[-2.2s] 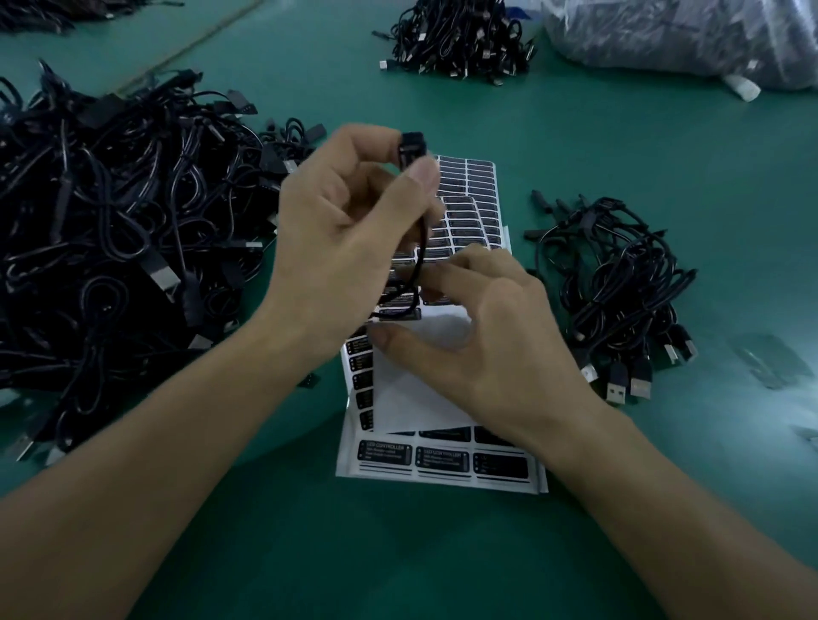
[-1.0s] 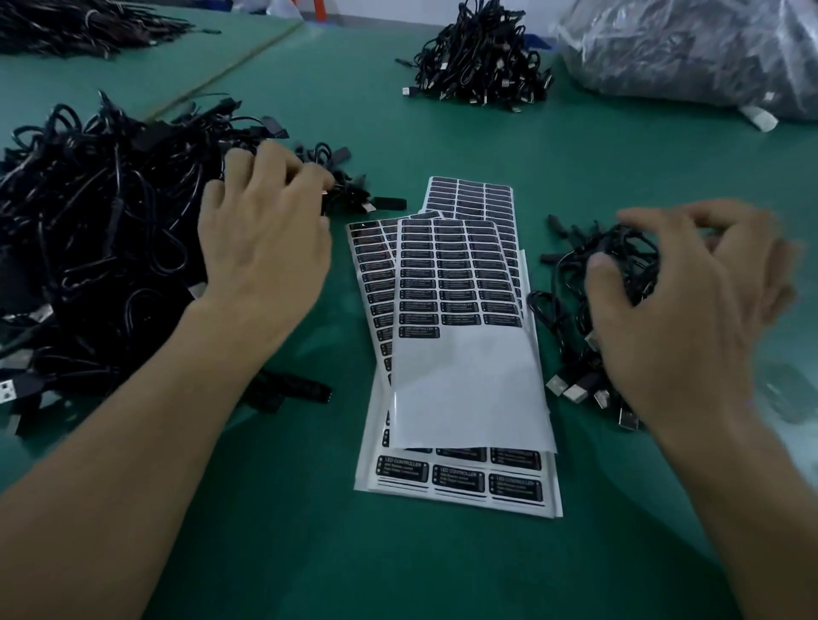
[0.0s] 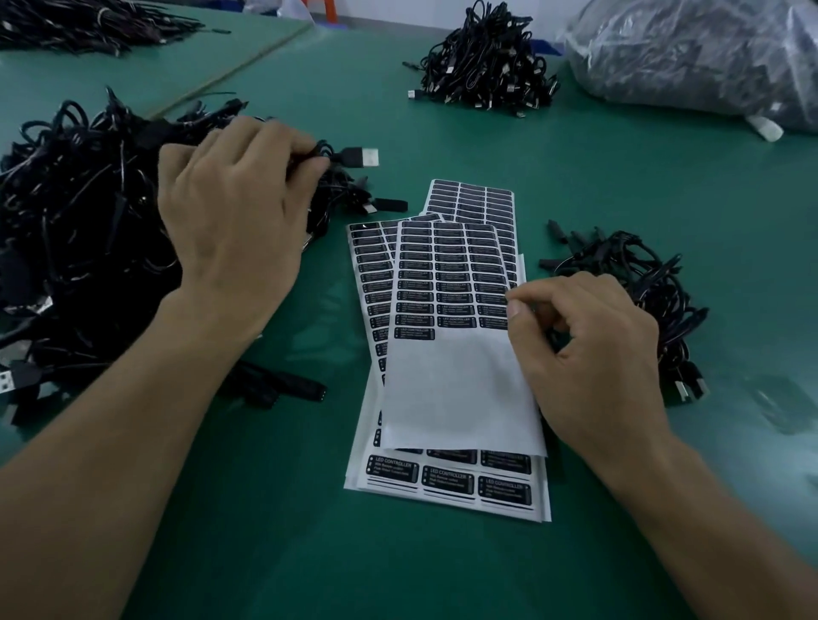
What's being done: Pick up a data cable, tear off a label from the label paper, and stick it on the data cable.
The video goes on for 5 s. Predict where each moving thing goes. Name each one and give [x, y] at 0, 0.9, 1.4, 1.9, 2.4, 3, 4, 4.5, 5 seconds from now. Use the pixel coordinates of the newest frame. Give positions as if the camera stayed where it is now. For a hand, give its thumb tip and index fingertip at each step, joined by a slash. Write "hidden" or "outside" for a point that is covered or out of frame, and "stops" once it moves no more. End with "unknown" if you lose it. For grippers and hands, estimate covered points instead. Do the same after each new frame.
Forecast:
black USB data cable: [311, 159] [501, 283] [522, 246] [468, 207] [409, 197] hidden [386, 218] [416, 210] [320, 260]
half-used label sheet: [454, 332] [454, 332] [454, 332] [454, 332] [452, 328] [437, 352] [427, 349] [435, 328] [511, 292]
full sheet of black labels: [377, 314] [377, 314] [377, 314] [377, 314] [377, 314] [350, 251] [398, 359] [423, 415] [423, 415]
left hand: [318, 146]/[296, 145] [492, 321]/[481, 265] [447, 235]/[385, 284] [408, 207]/[419, 256] [455, 247]/[454, 247] [490, 279]/[467, 311] [425, 218]/[398, 228] [403, 208]/[435, 209] [449, 276]/[448, 276]
right hand: [522, 302]/[512, 308] [545, 278]/[534, 252] [649, 235]/[593, 249] [536, 272]/[582, 203] [501, 291]/[498, 265] [492, 304]/[496, 291] [404, 363]/[449, 283] [467, 335]/[457, 258] [518, 296]/[502, 249]

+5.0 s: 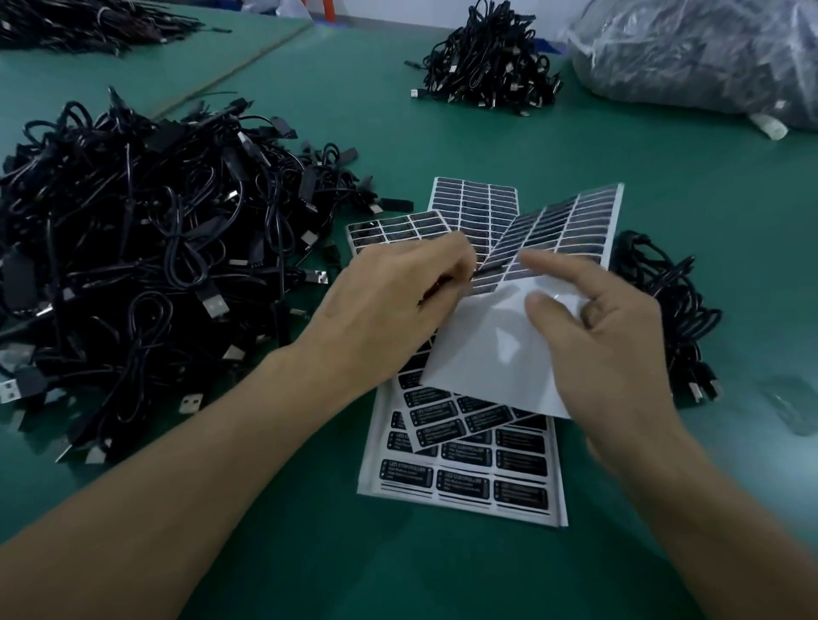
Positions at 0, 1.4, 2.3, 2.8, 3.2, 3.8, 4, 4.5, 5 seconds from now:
black USB data cable: [330, 262] [340, 287] [334, 293] [334, 298] [336, 298] [335, 296] [468, 300] [354, 293] [354, 295]
half-used label sheet: [524, 294] [512, 299] [493, 310] [486, 312] [496, 313] [496, 312] [498, 322] stops
small black label: hidden hidden hidden hidden [541, 255] [559, 229] [581, 212] [560, 236] [509, 262]
left hand: [460, 278]/[459, 278] [488, 312]/[479, 314] [482, 285]/[484, 292] [485, 283]/[494, 285] [467, 284]/[488, 274] [451, 300]/[469, 308] [499, 307]/[484, 274] [477, 292]/[493, 302] [487, 289]/[503, 288]
right hand: [530, 297]/[515, 250] [498, 304]/[510, 291] [466, 327]/[503, 313] [476, 298]/[484, 311] [535, 263]/[546, 267] [508, 267]/[564, 229] [519, 268]/[583, 223] [548, 241]/[559, 248] [510, 273]/[499, 278]

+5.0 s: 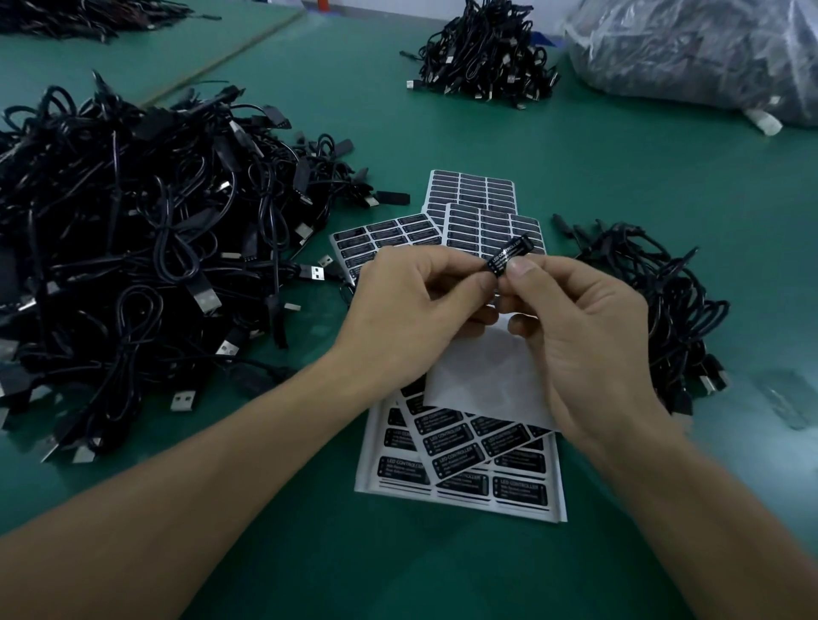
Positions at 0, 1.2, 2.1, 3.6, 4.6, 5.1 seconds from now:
black USB data cable: [349, 289] [347, 282] [346, 282] [345, 284] [418, 320] [488, 312]
small black label: [509, 254] [505, 261] [507, 264] [507, 257] [450, 193] [392, 190]
left hand: [485, 282]/[502, 281] [500, 293]/[509, 280] [502, 300]/[503, 283] [484, 279]/[502, 286] [472, 214]/[465, 210] [353, 142]/[391, 198]
right hand: [509, 267]/[498, 272] [508, 266]/[495, 284] [508, 263]/[501, 277] [503, 261]/[521, 277] [421, 323]/[430, 295] [504, 258]/[486, 273]

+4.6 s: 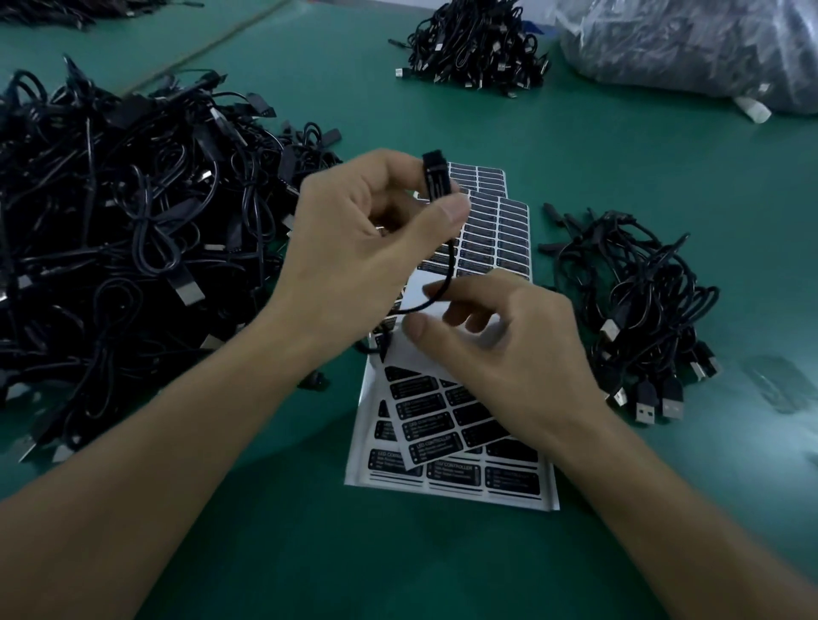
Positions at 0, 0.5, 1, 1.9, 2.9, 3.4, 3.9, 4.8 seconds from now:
black USB data cable: [406, 309] [478, 301] [628, 263] hidden hidden hidden hidden hidden
black USB data cable: hidden hidden hidden [273, 136] [471, 262] [424, 208] [393, 217] [440, 241]
small black label: [437, 179] [379, 177] [728, 153] hidden hidden hidden hidden hidden
left hand: [460, 201]/[453, 197] [336, 127]/[377, 186] [346, 195]/[344, 195] [271, 135]/[259, 144] [455, 275]/[469, 222] [419, 193]/[382, 224] [379, 198]/[350, 226] [448, 238]/[425, 266]
right hand: [410, 313]/[419, 285] [492, 245]/[474, 261] [684, 200]/[737, 175] [507, 286]/[493, 293] [518, 272]/[517, 260] [518, 273]/[545, 229] [493, 281]/[509, 240] [455, 322]/[479, 265]

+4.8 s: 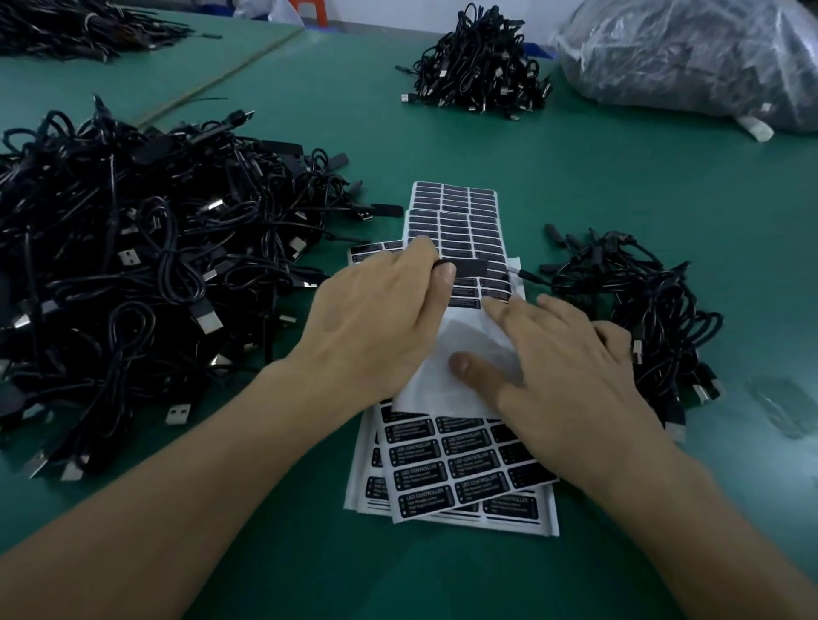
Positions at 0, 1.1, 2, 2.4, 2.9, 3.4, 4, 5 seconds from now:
black USB data cable: [441, 266] [315, 284] [323, 288] [324, 289] [322, 290] [319, 289] [324, 290] [329, 294]
half-used label sheet: [460, 313] [449, 328] [431, 332] [435, 327] [433, 328] [431, 336] [442, 350] [449, 354]
small black label: hidden hidden hidden hidden hidden [475, 305] hidden [506, 273]
left hand: [448, 264]/[427, 290] [487, 339]/[433, 299] [493, 319]/[474, 309] [474, 316]/[429, 308] [472, 319]/[418, 311] [450, 294]/[403, 299] [470, 295]/[425, 304] [459, 243]/[454, 289]
right hand: [456, 344]/[480, 287] [467, 350]/[467, 270] [487, 313]/[490, 280] [482, 320]/[496, 280] [484, 331]/[484, 295] [479, 333]/[476, 327] [460, 327]/[486, 333] [519, 284]/[502, 276]

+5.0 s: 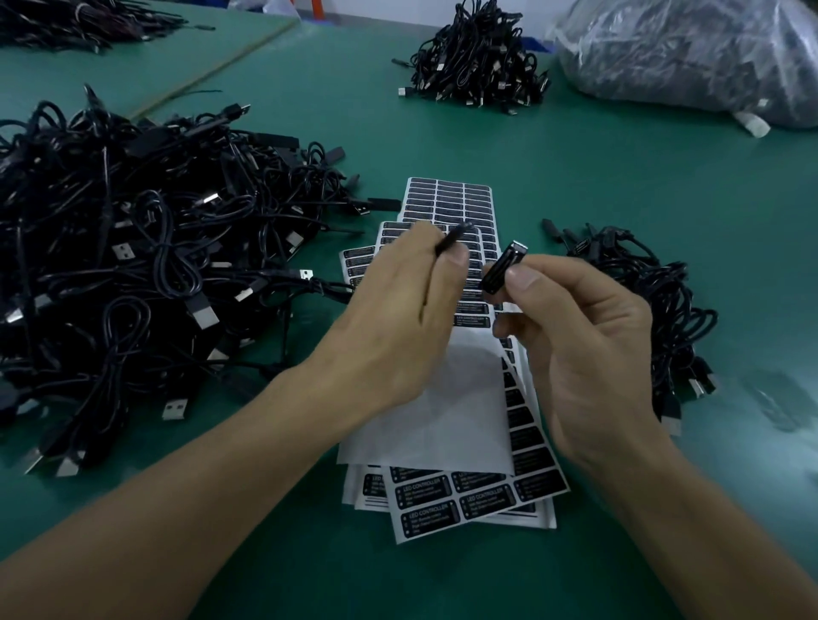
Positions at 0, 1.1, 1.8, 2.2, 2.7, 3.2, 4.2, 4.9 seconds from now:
black USB data cable: [326, 289] [327, 300] [318, 313] [310, 323] [441, 336] [443, 339] [449, 342] [448, 343]
left hand: [456, 237]/[451, 284] [480, 272]/[453, 328] [464, 272]/[481, 278] [486, 312]/[495, 285] [476, 293]/[508, 276] [481, 303]/[499, 272] [491, 304]/[510, 276] [477, 286]/[493, 279]
right hand: [516, 278]/[500, 270] [520, 264]/[510, 263] [498, 272]/[488, 271] [499, 270]/[495, 271] [497, 273]/[488, 274] [496, 272]/[493, 271] [500, 272]/[498, 266] [492, 273]/[510, 278]

